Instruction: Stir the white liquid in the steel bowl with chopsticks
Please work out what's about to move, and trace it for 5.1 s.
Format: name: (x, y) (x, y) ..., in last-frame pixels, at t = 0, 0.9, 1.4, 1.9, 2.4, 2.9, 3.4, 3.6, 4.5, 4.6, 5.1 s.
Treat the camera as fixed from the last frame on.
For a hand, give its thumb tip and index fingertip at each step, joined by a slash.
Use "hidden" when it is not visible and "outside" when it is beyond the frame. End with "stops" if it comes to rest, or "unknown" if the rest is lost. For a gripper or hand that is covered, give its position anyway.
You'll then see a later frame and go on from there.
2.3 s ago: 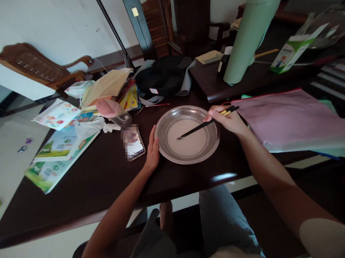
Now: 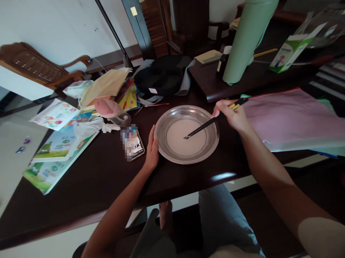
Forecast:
pair of black chopsticks with gold bands: (216, 118) (211, 121) (211, 118) (217, 115) (220, 116) (215, 121) (211, 123) (216, 115) (216, 115) (220, 116) (218, 119)

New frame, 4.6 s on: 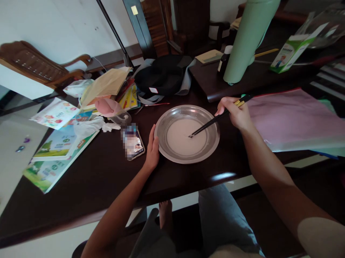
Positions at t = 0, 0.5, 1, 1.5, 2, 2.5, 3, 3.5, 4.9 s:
pair of black chopsticks with gold bands: (220, 116) (218, 119) (214, 121) (211, 121) (210, 120) (214, 116) (220, 116) (219, 119) (209, 121)
right hand: (219, 100)/(218, 115) (217, 103)/(215, 118) (214, 106)/(212, 119) (211, 109)/(210, 119) (211, 108)/(209, 118) (214, 105)/(212, 117) (217, 101)/(216, 115) (216, 104)/(215, 118) (209, 111)/(208, 120)

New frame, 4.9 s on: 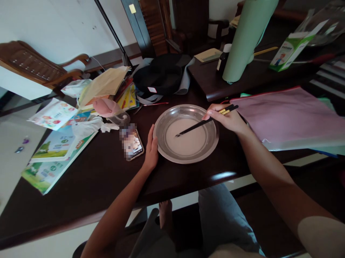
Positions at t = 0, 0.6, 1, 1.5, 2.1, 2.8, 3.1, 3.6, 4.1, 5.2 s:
pair of black chopsticks with gold bands: (208, 120) (218, 115) (216, 115) (218, 118) (208, 120) (214, 120) (219, 115) (216, 119) (211, 121) (219, 117)
right hand: (208, 110)/(207, 119) (215, 102)/(213, 116) (214, 103)/(212, 116) (215, 103)/(213, 117) (208, 109)/(207, 119) (211, 107)/(210, 119) (216, 102)/(214, 116) (213, 104)/(212, 118) (210, 108)/(208, 120) (215, 102)/(214, 117)

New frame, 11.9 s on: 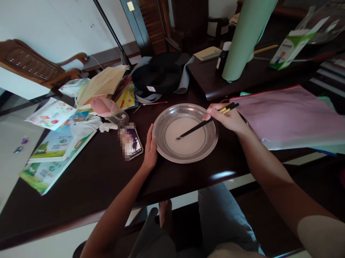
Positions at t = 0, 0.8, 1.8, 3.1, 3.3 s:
pair of black chopsticks with gold bands: (209, 121) (211, 120) (214, 115) (217, 115) (207, 120)
right hand: (208, 110)/(206, 120) (209, 107)/(208, 118) (211, 104)/(210, 116) (214, 102)/(212, 116) (207, 110)/(205, 119)

